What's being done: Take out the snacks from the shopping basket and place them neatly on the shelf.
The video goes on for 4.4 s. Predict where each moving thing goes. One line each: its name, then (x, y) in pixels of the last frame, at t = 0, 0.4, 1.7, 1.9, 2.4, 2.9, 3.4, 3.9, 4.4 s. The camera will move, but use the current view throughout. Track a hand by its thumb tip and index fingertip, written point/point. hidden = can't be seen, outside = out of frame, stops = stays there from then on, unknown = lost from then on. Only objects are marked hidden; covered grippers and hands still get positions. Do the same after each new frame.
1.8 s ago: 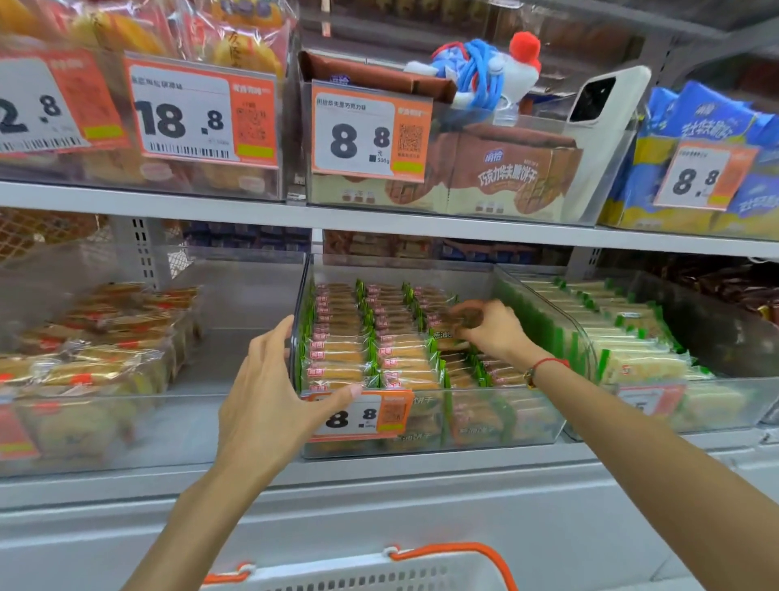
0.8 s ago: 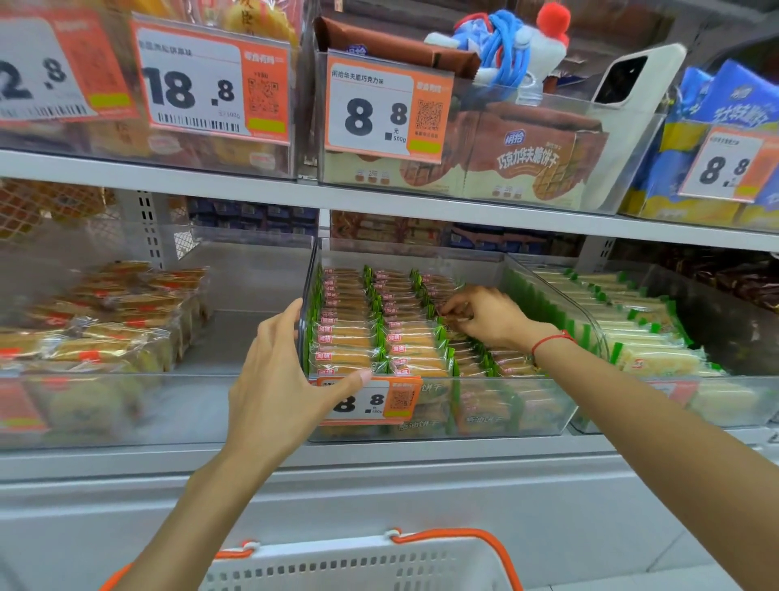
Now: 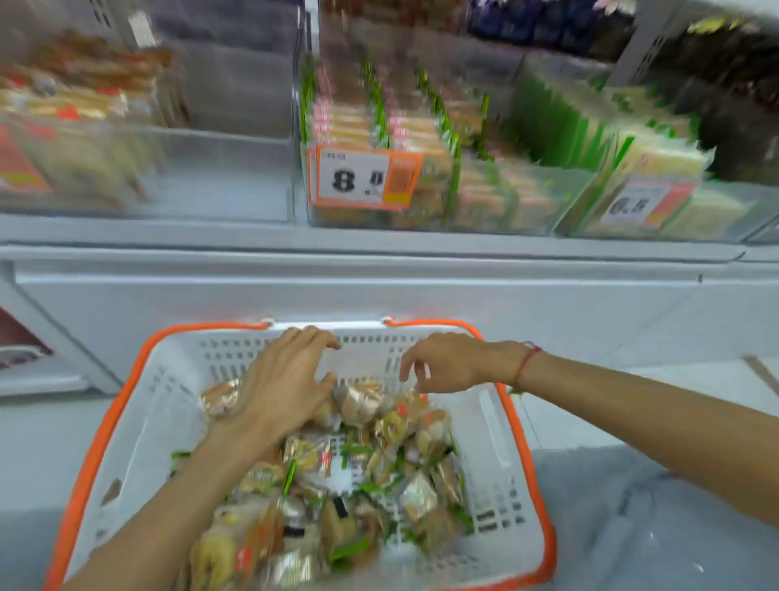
green-edged cracker packet: hidden (439, 532) (401, 269) (464, 145) (467, 123) (463, 130) hidden hidden hidden
left hand: (335, 365)/(341, 337) (293, 511)/(293, 469) (373, 263)/(371, 250) (345, 153)/(306, 93) (373, 146)/(302, 33) (377, 150)/(299, 36) (333, 142)/(298, 70) (235, 422)/(246, 420) (252, 482)/(236, 489)
right hand: (414, 382)/(399, 377) (402, 510)/(385, 479) (400, 273)/(388, 251) (463, 153)/(465, 125) (457, 132)/(456, 115) (461, 134)/(448, 115) (444, 168)/(452, 131) (341, 425)/(333, 418) (283, 483)/(275, 474)

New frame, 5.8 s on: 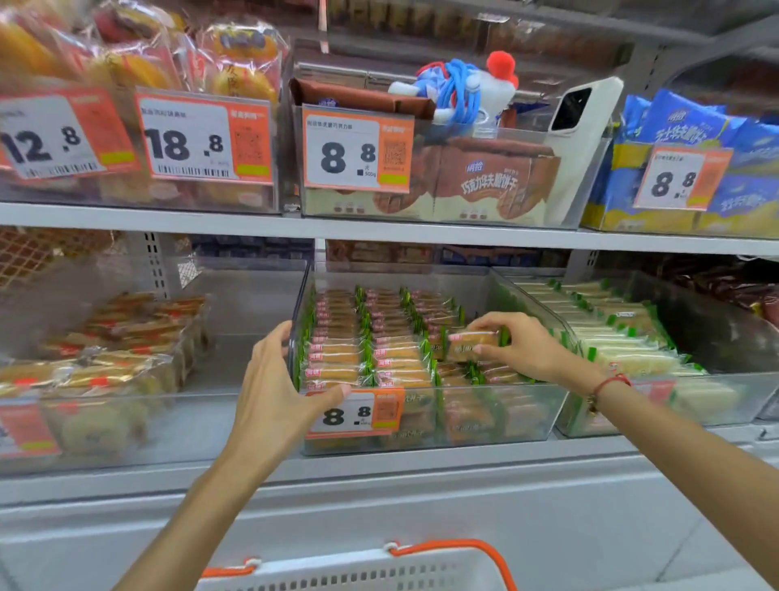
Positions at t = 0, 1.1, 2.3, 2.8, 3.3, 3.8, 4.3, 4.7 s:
green-edged cracker packet: (472, 345) (449, 349) hidden hidden hidden hidden hidden hidden
yellow round biscuit in clear wrapper: hidden hidden outside outside (224, 547) (142, 329) (225, 310) (227, 325)
left hand: (348, 389)/(295, 317) (342, 395)/(287, 321) outside outside (202, 560)/(212, 539) outside (4, 320)/outside (77, 342)/(81, 336)
right hand: (473, 349)/(465, 332) (453, 357)/(440, 326) outside outside (214, 538)/(221, 492) (163, 338)/(148, 278) (227, 311)/(239, 277) (234, 311)/(232, 302)

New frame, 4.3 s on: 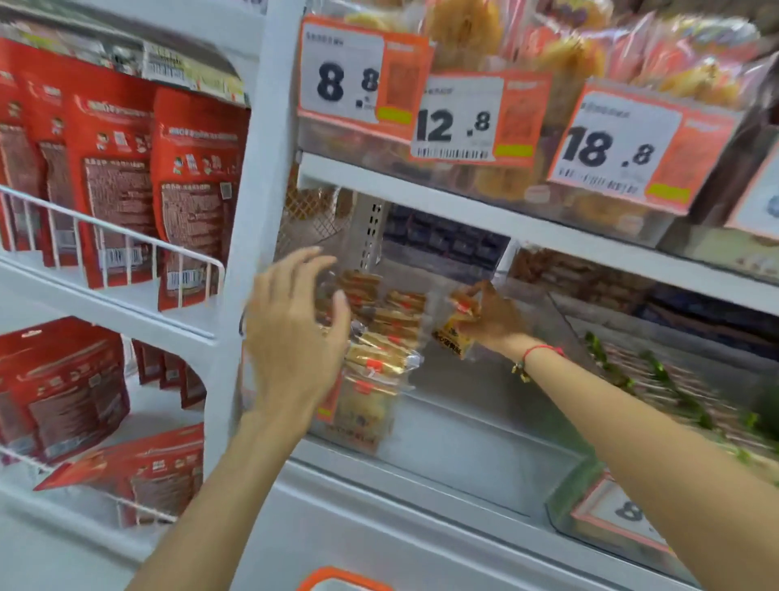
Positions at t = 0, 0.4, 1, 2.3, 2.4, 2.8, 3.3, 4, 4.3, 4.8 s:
yellow round biscuit in clear wrapper: (460, 322) (446, 334) (439, 333) (449, 338) (449, 338) (449, 338) (449, 338) (449, 338) hidden hidden
yellow round biscuit in clear wrapper: outside outside outside outside outside outside outside (478, 535) (491, 332) (457, 336)
left hand: (335, 287)/(327, 256) (362, 321)/(352, 312) (374, 329)/(353, 312) outside outside outside outside (412, 508)/(420, 500) (369, 337)/(366, 325) (344, 345)/(341, 353)
right hand: (457, 322)/(471, 289) (451, 321)/(448, 311) (436, 333)/(435, 311) outside outside outside outside (467, 547)/(489, 491) (490, 363)/(508, 304) (457, 333)/(468, 307)

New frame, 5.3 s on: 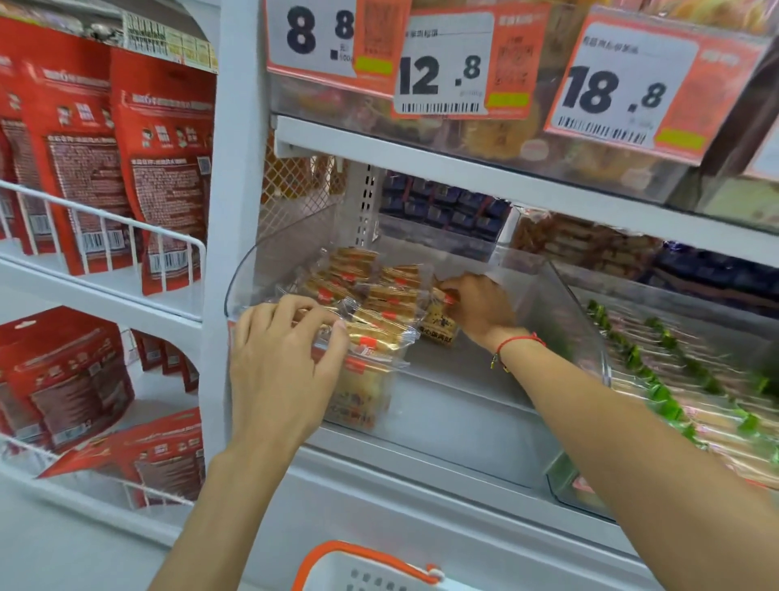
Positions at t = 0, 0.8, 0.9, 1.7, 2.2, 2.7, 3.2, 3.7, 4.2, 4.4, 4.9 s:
yellow round biscuit in clear wrapper: hidden hidden hidden outside outside outside (495, 388) (463, 300) (443, 327) stops
left hand: (334, 322)/(333, 329) (348, 327)/(347, 311) (362, 337)/(360, 314) outside outside outside (300, 349)/(306, 300) (273, 275)/(199, 217) stops
right hand: (445, 302)/(433, 287) (450, 320)/(442, 301) (456, 338)/(451, 320) outside outside outside (476, 399)/(484, 349) (480, 301)/(483, 282) (447, 321)/(441, 294) (440, 315)/(434, 298) (447, 339)/(427, 294)

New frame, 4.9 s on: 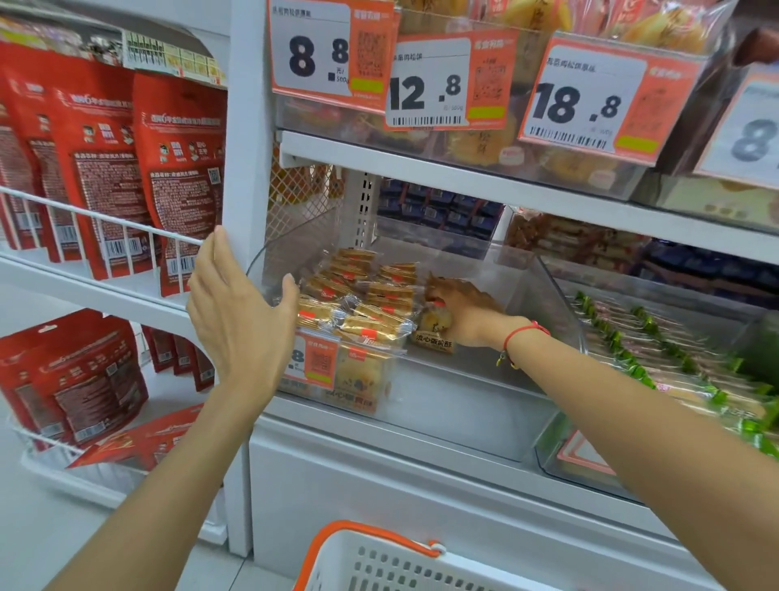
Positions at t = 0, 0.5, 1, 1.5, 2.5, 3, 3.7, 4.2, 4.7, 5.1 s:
yellow round biscuit in clear wrapper: (436, 320) (453, 330) (453, 330) (453, 330) (453, 330) (453, 330) hidden hidden hidden hidden
yellow round biscuit in clear wrapper: outside outside outside outside (477, 588) (483, 291) (442, 336) (433, 334) stops
left hand: (285, 271)/(213, 227) (416, 366)/(402, 337) outside outside (473, 588)/(465, 557) (356, 323)/(337, 309) (345, 323)/(347, 325) (345, 322)/(349, 327) (360, 312)/(362, 307) (384, 473)/(384, 468)
right hand: (443, 332)/(424, 291) (487, 379)/(484, 374) outside outside (499, 583)/(496, 543) (487, 302)/(494, 261) (445, 324)/(441, 308) (441, 344)/(434, 274) (452, 337)/(445, 313) (501, 539)/(476, 494)

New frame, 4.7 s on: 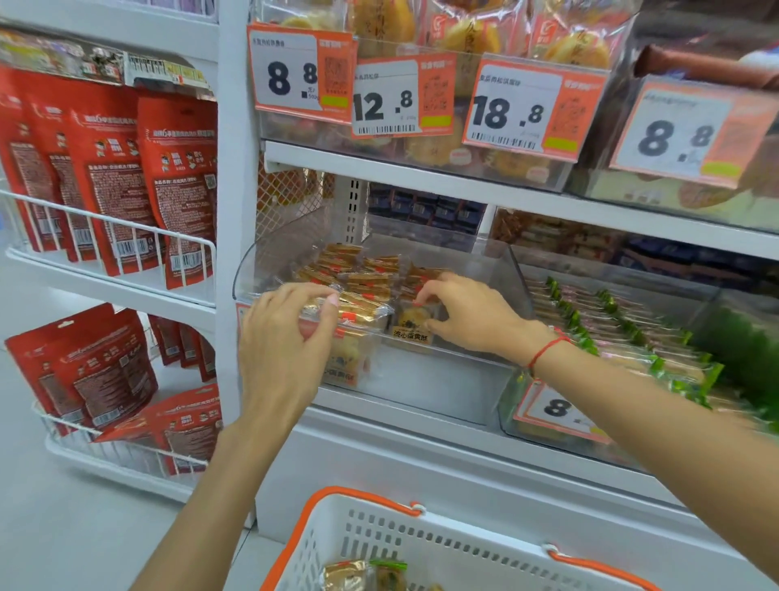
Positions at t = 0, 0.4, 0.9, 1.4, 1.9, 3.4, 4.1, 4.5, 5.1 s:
green-edged cracker packet: hidden outside outside outside outside (686, 386) (708, 391) (708, 391) hidden
left hand: (333, 294)/(337, 291) (357, 428)/(358, 427) outside outside outside/(467, 581) (602, 399)/(537, 309) (593, 403)/(549, 315) (545, 578)/(551, 524) outside
right hand: (422, 318)/(418, 297) (456, 482)/(438, 447) outside outside outside (680, 379)/(692, 370) (710, 378)/(712, 363) outside outside

